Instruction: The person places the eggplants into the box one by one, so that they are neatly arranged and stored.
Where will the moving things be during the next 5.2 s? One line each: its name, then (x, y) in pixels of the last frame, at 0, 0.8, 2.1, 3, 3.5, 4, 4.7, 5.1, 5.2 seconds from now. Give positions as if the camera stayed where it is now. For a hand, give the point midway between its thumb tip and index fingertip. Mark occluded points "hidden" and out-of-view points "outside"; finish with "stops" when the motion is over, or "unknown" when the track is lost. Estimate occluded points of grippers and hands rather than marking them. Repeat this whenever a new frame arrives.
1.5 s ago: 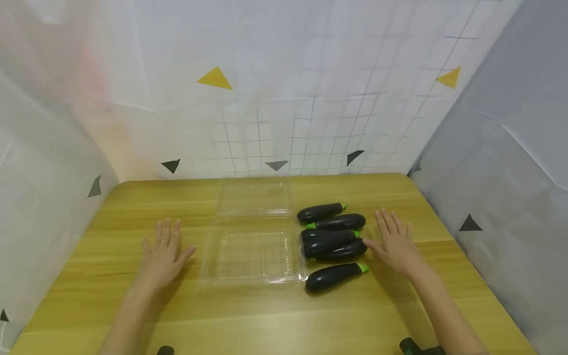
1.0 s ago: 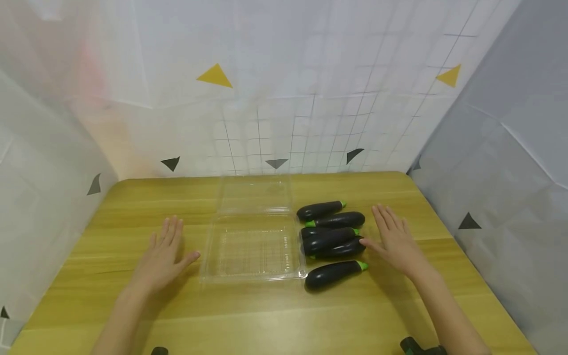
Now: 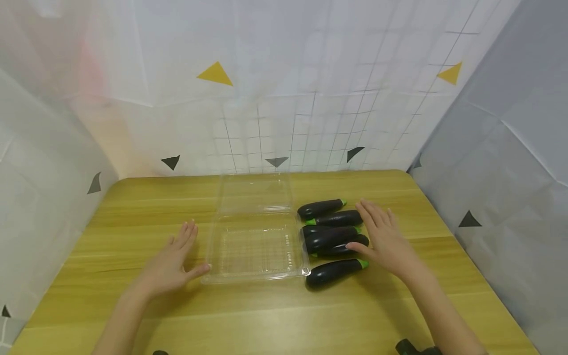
dark purple eggplant: (335, 272) (335, 272) (335, 272) (335, 272) (334, 271) (335, 274) (346, 272) (337, 259) (334, 257)
right hand: (358, 225) (334, 245) (335, 257) (340, 265) (341, 272) (343, 274) (357, 274) (346, 262) (343, 259)

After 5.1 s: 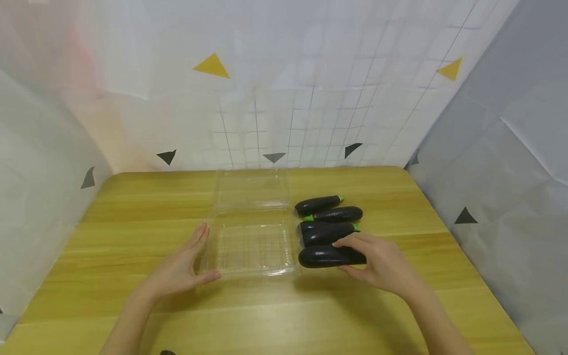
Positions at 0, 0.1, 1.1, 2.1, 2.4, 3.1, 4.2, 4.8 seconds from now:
dark purple eggplant: (335, 256) (331, 254) (305, 242) (282, 241) (274, 244) (256, 253) (253, 261) (253, 262)
right hand: (344, 259) (340, 256) (313, 244) (289, 243) (281, 245) (262, 253) (261, 260) (270, 252)

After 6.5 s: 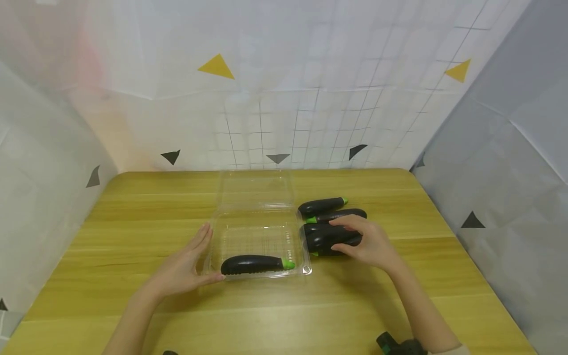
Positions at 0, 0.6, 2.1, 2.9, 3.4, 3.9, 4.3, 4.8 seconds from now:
right hand: (337, 238) (346, 234) (346, 234) (342, 235) (344, 234) (352, 231) stops

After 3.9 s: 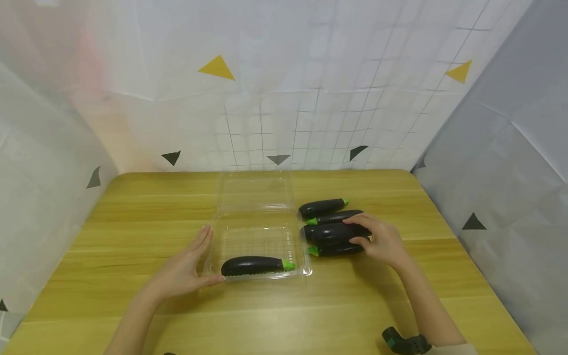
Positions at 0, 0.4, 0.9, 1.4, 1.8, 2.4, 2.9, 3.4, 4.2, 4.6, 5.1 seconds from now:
dark purple eggplant: (342, 233) (340, 231) (339, 230) (337, 229) (335, 229) (329, 228) (321, 226) (310, 226) (298, 226) (294, 227) (289, 228)
right hand: (353, 232) (351, 233) (348, 231) (345, 232) (344, 232) (338, 230) (329, 229) (319, 229) (306, 230) (302, 230) (298, 230)

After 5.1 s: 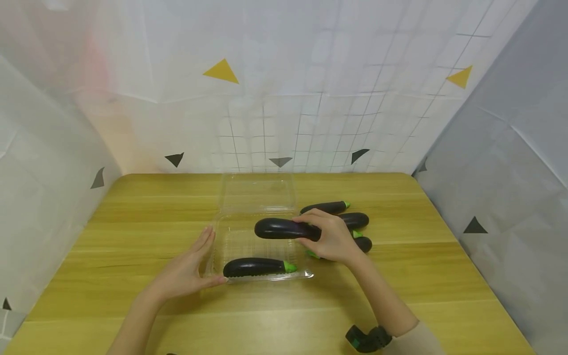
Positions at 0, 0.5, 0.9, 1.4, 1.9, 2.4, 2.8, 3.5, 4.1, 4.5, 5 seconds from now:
dark purple eggplant: (292, 230) (285, 233) (277, 234) (267, 237) (263, 240) (262, 243) (262, 246) stops
right hand: (300, 232) (292, 234) (285, 235) (275, 239) (272, 241) (271, 244) (271, 246) (270, 248) (280, 244) (304, 242) (326, 240)

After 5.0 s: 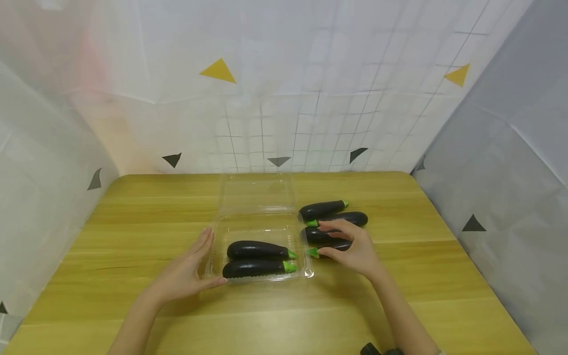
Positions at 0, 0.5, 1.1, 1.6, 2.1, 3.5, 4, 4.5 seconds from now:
right hand: (325, 240) (332, 240) (344, 239) (347, 242) (347, 242) (352, 245) stops

